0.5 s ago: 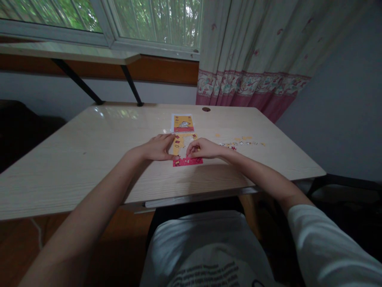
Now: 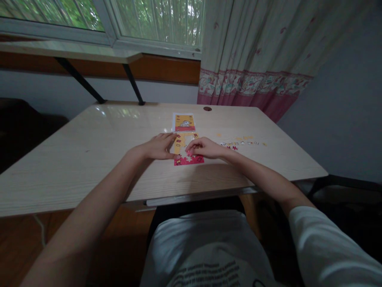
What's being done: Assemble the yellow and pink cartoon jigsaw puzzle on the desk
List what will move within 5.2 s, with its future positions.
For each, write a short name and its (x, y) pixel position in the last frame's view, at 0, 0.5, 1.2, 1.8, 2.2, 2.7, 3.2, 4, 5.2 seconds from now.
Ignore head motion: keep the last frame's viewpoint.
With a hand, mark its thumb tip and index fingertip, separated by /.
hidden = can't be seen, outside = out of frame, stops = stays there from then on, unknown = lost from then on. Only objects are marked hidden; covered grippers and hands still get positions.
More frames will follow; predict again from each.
right hand: (191, 153)/(186, 154) (189, 154)/(190, 155) (192, 156)/(191, 159) (191, 156)/(192, 157) (190, 158)/(189, 157) (190, 156)/(188, 157) (194, 148)/(192, 149) (216, 135)/(214, 134) (237, 154)/(236, 151)

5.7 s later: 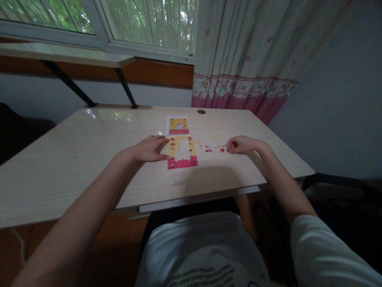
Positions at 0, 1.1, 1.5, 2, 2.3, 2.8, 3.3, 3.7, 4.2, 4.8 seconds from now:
pink puzzle piece with dark and white marks: (208, 151) (208, 153) (190, 146) (187, 144) (187, 143) (187, 154) (188, 158) (184, 158) stops
left hand: (171, 159)/(170, 142) (171, 156)/(171, 141) (181, 147)/(183, 149) (185, 147)/(184, 149) (182, 146)/(181, 149) (176, 150)/(178, 151) (174, 151)/(177, 152) (171, 151)/(172, 148) (178, 156)/(177, 157) (181, 158)/(178, 156)
right hand: (231, 154)/(229, 152) (211, 156)/(210, 155) (189, 145)/(190, 144) (186, 143)/(187, 145) (189, 142)/(189, 142) (192, 153)/(191, 154) (193, 157)/(191, 158) (187, 157)/(185, 158) (191, 158)/(187, 159) (188, 159)/(187, 161)

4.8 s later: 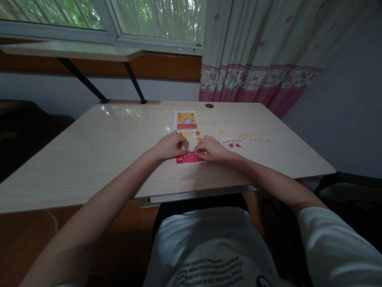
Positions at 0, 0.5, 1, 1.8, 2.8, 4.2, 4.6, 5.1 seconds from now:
pink puzzle piece: (232, 145) (232, 145) (232, 145) (232, 145) (230, 144) (197, 149) (198, 150) (200, 150)
left hand: (189, 152)/(186, 150) (188, 152)/(186, 150) (170, 137)/(168, 139) (172, 138)/(169, 141) (172, 138)/(169, 141) (180, 156)/(179, 136) stops
right hand: (196, 154)/(195, 156) (196, 154)/(194, 156) (238, 143)/(235, 143) (242, 151)/(240, 147) (229, 146)/(228, 141) (197, 149)/(195, 151) (199, 150)/(197, 152) (206, 148)/(202, 151)

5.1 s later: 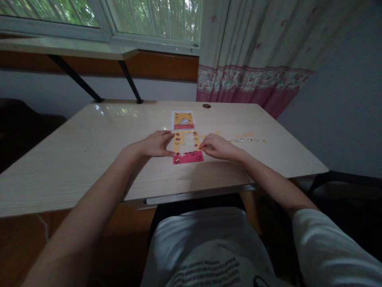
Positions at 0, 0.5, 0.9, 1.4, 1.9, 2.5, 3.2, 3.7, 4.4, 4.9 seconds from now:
pink puzzle piece: (231, 146) (231, 146) (231, 146) (231, 146) (229, 146) (225, 147) (180, 148) (177, 149) stops
right hand: (203, 148)/(199, 151) (202, 152)/(195, 152) (201, 153)/(195, 154) (219, 137)/(216, 138) (230, 148)/(230, 146) (226, 152)/(230, 148) (183, 150)/(181, 149) (182, 152)/(180, 152) stops

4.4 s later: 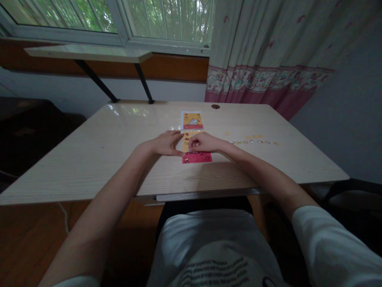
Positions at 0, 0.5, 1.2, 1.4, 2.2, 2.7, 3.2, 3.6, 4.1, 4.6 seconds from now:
pink puzzle piece: (190, 150) (191, 149) (193, 148) (193, 148) (191, 149) (204, 144) hidden hidden hidden hidden
left hand: (185, 157)/(185, 136) (186, 156)/(185, 136) (186, 156)/(186, 135) (186, 156)/(186, 136) (186, 157)/(185, 136) (185, 156)/(185, 135) (187, 155)/(191, 144) (191, 161)/(195, 158) (191, 161)/(195, 157) (198, 152)/(198, 156)
right hand: (191, 150)/(190, 151) (192, 150)/(191, 151) (195, 147)/(194, 150) (195, 148)/(194, 150) (191, 157)/(191, 152) (203, 142)/(202, 141) (204, 156)/(202, 152) stops

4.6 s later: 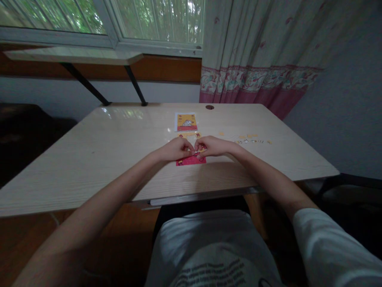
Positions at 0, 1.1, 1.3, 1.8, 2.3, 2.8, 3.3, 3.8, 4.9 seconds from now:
pink puzzle piece with dark and white marks: (193, 153) (196, 152) (197, 150) (186, 151) (186, 156) stops
left hand: (192, 154)/(192, 157) (195, 154)/(191, 157) (194, 153)/(189, 155) (184, 148)/(183, 153) (178, 155)/(177, 146) (180, 158)/(180, 144) stops
right hand: (199, 158)/(196, 153) (205, 155)/(201, 154) (205, 155)/(201, 154) (189, 148)/(188, 150) (189, 154)/(187, 157) (189, 154)/(187, 155) (188, 157)/(185, 156) (187, 157)/(185, 155) (197, 150)/(197, 150)

